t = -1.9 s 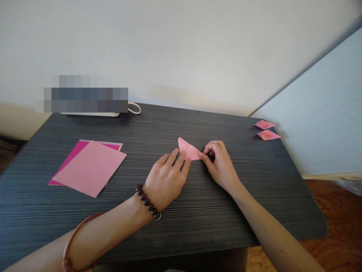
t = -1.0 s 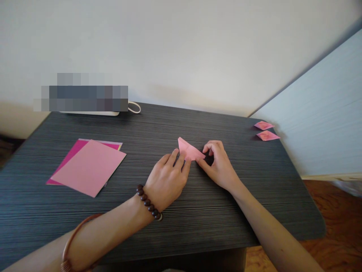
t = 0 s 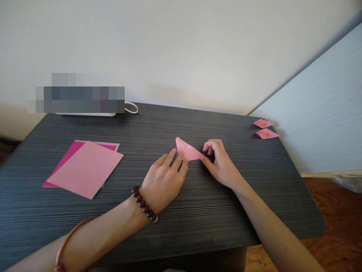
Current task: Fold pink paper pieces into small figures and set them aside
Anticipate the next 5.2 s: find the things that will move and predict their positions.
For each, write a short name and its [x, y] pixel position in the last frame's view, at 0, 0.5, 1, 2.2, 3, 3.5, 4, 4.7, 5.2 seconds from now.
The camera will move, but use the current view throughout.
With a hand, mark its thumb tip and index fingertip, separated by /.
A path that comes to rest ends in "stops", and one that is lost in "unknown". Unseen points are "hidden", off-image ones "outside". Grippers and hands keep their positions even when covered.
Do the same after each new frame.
folded pink paper piece: [187, 152] [187, 152] [188, 153] [187, 164] stops
left hand: [183, 171]/[188, 161] [183, 171]/[188, 161] [185, 170]/[191, 163] [180, 156]/[186, 157] [175, 163]/[179, 164] [174, 165]/[179, 166] [173, 166]/[175, 168] [177, 166]/[179, 167] [175, 163]/[174, 166]
right hand: [205, 158]/[204, 152] [202, 157]/[202, 152] [199, 158]/[197, 146] [196, 160]/[194, 160] [200, 163]/[190, 160] [200, 165]/[191, 162] [198, 167]/[194, 165] [197, 169]/[192, 165] [199, 166]/[194, 166]

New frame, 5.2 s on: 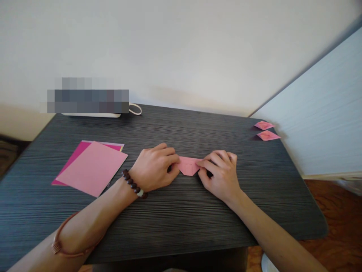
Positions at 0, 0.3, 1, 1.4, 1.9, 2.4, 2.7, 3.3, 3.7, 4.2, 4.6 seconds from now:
left hand: [177, 163]/[177, 166] [181, 160]/[174, 165] [181, 158]/[175, 160] [180, 159]/[174, 159] [176, 157]/[173, 154] [184, 162]/[178, 153] [185, 164]/[179, 154] [186, 162]/[180, 155] [185, 162]/[180, 156] [182, 162]/[179, 155] [177, 161]/[178, 157]
right hand: [201, 166]/[197, 166] [193, 160]/[195, 164] [198, 161]/[194, 157] [204, 162]/[193, 154] [206, 163]/[194, 153] [201, 165]/[190, 155] [200, 164]/[191, 156] [198, 164]/[192, 156] [195, 163]/[193, 154] [197, 163]/[193, 153] [201, 163]/[193, 154]

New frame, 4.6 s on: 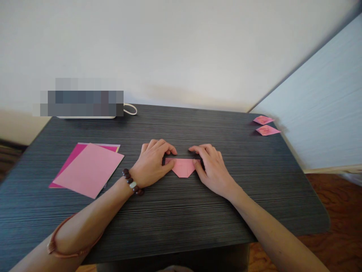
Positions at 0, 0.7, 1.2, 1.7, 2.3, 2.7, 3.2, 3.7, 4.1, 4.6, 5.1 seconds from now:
folded pink paper piece: [184, 167] [184, 167] [185, 160] [187, 156] stops
left hand: [174, 160]/[175, 155] [168, 158]/[175, 156] [179, 163]/[178, 152] [180, 156]/[181, 153] [179, 163]/[183, 160] [179, 160]/[179, 160] [179, 160]/[178, 159] [177, 159]/[175, 160] [177, 156]/[172, 158] [176, 155]/[170, 157] [176, 155]/[170, 155]
right hand: [198, 161]/[190, 152] [205, 161]/[191, 151] [193, 162]/[191, 155] [198, 159]/[196, 158] [195, 162]/[189, 162] [194, 163]/[191, 162] [196, 162]/[198, 161] [198, 160]/[198, 161] [199, 158]/[202, 162] stops

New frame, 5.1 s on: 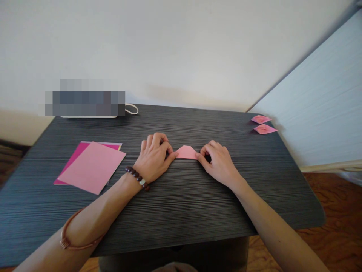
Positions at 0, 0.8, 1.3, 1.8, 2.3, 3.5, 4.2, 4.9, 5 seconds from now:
folded pink paper piece: [186, 153] [187, 152] [187, 153] [187, 153] [188, 153] [185, 151] [185, 152] [186, 146] [185, 143]
left hand: [177, 153]/[170, 154] [172, 154]/[188, 157] [172, 154]/[188, 159] [172, 155]/[186, 158] [175, 156]/[185, 158] [175, 157]/[184, 158] [162, 160]/[171, 158] [183, 151]/[182, 142] [180, 148]/[181, 140]
right hand: [198, 155]/[203, 158] [200, 158]/[192, 160] [199, 160]/[191, 161] [200, 160]/[191, 161] [211, 162]/[200, 161] [195, 164]/[188, 160] [195, 163]/[189, 158] [193, 151]/[190, 148] [191, 147]/[188, 140]

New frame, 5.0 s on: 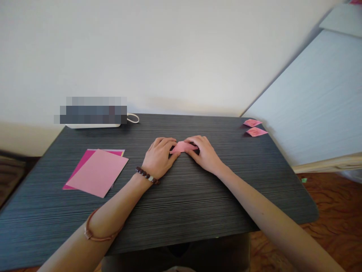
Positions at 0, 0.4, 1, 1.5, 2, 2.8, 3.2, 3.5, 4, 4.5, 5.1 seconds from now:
folded pink paper piece: [182, 147] [181, 147] [177, 146] [174, 151] [173, 151] [173, 152] [172, 151] [171, 152] [174, 152] [177, 155] [173, 153]
left hand: [179, 152]/[179, 145] [178, 154]/[179, 142] [179, 150]/[178, 147] [181, 154]/[181, 147] [181, 153]/[179, 151] [182, 155]/[184, 152] [181, 154]/[183, 149] [181, 154]/[184, 150] [180, 154]/[183, 153] stops
right hand: [188, 151]/[185, 144] [186, 149]/[186, 141] [189, 153]/[190, 147] [186, 155]/[185, 151] [186, 157]/[185, 152] [190, 153]/[188, 148] [192, 153]/[187, 148] [191, 153]/[186, 148] [189, 155]/[186, 150] [188, 156]/[187, 153] [188, 156]/[187, 150]

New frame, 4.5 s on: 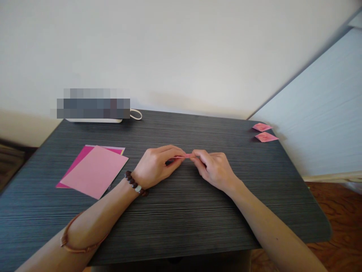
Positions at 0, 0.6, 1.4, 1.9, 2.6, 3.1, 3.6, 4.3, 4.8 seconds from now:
folded pink paper piece: [181, 157] [177, 155] [175, 159] [175, 157] [172, 161] [171, 163] [170, 167] [172, 163] [177, 153]
left hand: [182, 159]/[188, 157] [184, 157]/[187, 156] [183, 159]/[188, 157] [184, 158]/[187, 159] [188, 162]/[188, 163] [188, 164]/[188, 166] [188, 163]/[188, 167] [185, 162]/[188, 164] [185, 159]/[184, 152]
right hand: [193, 159]/[191, 156] [193, 160]/[192, 153] [191, 161]/[191, 156] [191, 163]/[189, 158] [191, 166]/[190, 161] [191, 167]/[190, 163] [193, 168]/[188, 166] [190, 165]/[191, 166] [198, 156]/[198, 159]

